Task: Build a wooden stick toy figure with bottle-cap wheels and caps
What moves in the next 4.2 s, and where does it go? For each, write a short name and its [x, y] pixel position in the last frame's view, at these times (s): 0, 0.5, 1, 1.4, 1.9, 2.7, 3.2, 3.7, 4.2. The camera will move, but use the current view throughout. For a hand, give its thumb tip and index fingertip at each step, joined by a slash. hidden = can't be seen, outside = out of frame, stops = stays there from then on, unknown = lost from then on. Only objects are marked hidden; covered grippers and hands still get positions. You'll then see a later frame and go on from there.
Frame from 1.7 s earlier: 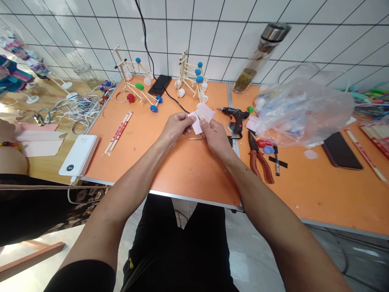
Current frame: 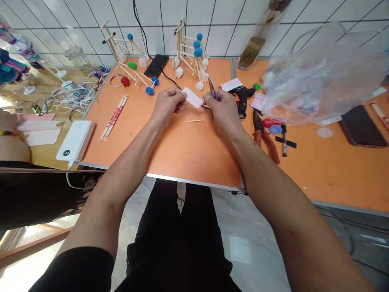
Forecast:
small pink paper strip: [193, 97] [197, 110] [201, 104] [209, 96] [200, 101] [201, 103] [202, 102] [199, 105] [194, 99]
small purple-handled scissors: [213, 91] [205, 95] [210, 93] [220, 86] [210, 91] [211, 94] [211, 93] [210, 96] [209, 95]
short wooden stick: hidden hidden hidden [181, 93] [186, 93] [188, 94] [189, 104] [182, 122] [182, 122]
left hand: [189, 95]/[183, 99] [192, 103]/[190, 106] [191, 99]/[191, 102] [186, 103]/[181, 92] [186, 98]/[189, 96] [192, 95]/[192, 99] [185, 106]/[186, 109] [192, 102]/[193, 100] [192, 97]/[189, 100]
right hand: [199, 90]/[205, 102] [192, 100]/[201, 106] [199, 102]/[205, 103] [207, 94]/[214, 97] [199, 99]/[206, 101] [201, 101]/[206, 103] [200, 100]/[206, 103] [199, 102]/[203, 104] [199, 104]/[202, 103]

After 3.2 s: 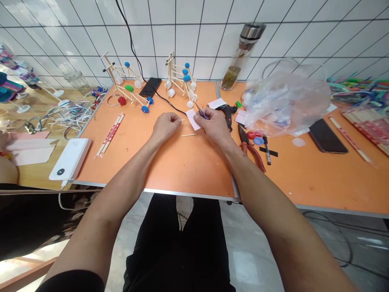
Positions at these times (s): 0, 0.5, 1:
short wooden stick: [182, 121] [177, 137] [177, 137]
left hand: [179, 122]/[180, 125] [185, 119]/[186, 117] [184, 114]/[182, 118]

